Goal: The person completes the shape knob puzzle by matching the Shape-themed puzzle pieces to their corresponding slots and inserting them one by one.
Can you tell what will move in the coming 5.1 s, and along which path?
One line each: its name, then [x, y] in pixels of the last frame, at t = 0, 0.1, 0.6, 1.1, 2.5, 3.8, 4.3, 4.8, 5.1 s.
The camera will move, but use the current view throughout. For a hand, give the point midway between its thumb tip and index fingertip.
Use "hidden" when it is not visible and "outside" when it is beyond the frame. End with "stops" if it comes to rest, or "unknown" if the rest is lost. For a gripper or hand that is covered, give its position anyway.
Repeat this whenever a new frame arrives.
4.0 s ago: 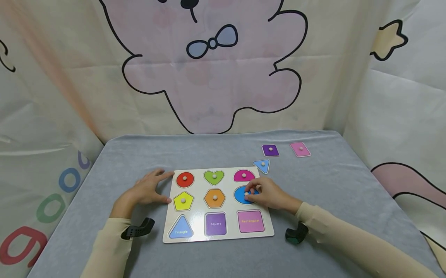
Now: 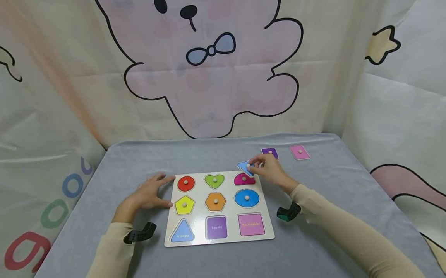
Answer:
light blue triangle puzzle piece: [246, 168] [245, 169] [237, 176] [232, 181] [214, 200] [185, 223] [181, 230] stops
right hand: [251, 168] [251, 169] [242, 176] [236, 182] [217, 201] [187, 224] [182, 232] stops

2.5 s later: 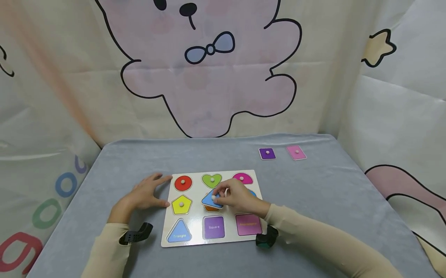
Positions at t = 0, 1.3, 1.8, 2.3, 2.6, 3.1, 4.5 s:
light blue triangle puzzle piece: [212, 200] [182, 223] [178, 231] stops
right hand: [215, 201] [185, 224] [179, 232] [179, 233] [179, 235] [179, 235] [224, 182]

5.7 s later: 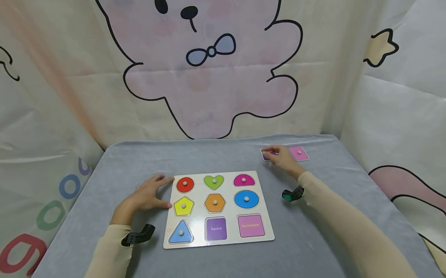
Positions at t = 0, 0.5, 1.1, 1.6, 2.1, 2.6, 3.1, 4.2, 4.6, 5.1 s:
purple square puzzle piece: [268, 155] [268, 155] [269, 154] [269, 155] [267, 156] [262, 158] [254, 162] [245, 177] [241, 183] [235, 192]
right hand: [266, 153] [277, 149] [273, 154] [273, 155] [270, 156] [266, 159] [258, 163] [249, 178] [243, 184] [237, 193]

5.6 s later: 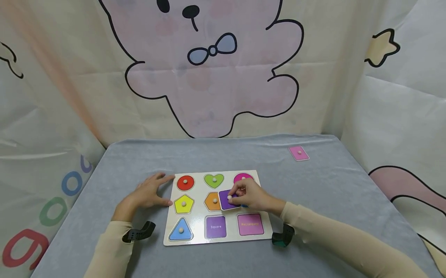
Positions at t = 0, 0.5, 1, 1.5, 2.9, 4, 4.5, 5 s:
purple square puzzle piece: [229, 199] [220, 211] [217, 223] [216, 227] stops
right hand: [231, 201] [223, 214] [219, 225] [218, 230] [230, 198] [254, 168] [272, 162] [279, 158]

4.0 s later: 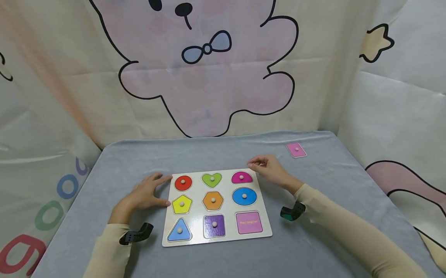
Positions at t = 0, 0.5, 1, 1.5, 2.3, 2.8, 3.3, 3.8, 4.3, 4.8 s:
pink rectangle puzzle piece: [296, 150] [296, 150] [296, 150] [296, 150] [296, 150] [295, 150] [295, 150] [293, 150] [288, 151] [282, 153]
right hand: [251, 166] [269, 160] [276, 156] [286, 150] [300, 146] [300, 149] [300, 150] [300, 149] [294, 149] [286, 150]

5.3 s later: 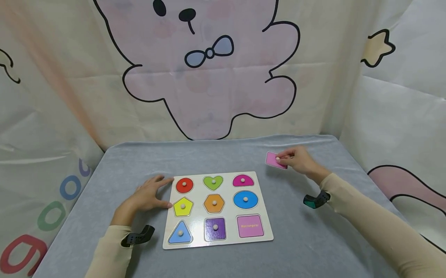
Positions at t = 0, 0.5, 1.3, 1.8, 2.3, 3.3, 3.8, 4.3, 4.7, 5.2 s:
pink rectangle puzzle piece: [277, 161] [272, 167] [265, 178] [257, 190] [254, 201] [250, 213] [251, 215] [251, 219] [250, 222] [250, 223]
right hand: [281, 160] [276, 167] [267, 178] [260, 190] [257, 202] [253, 214] [253, 217] [254, 221] [252, 224] [252, 226]

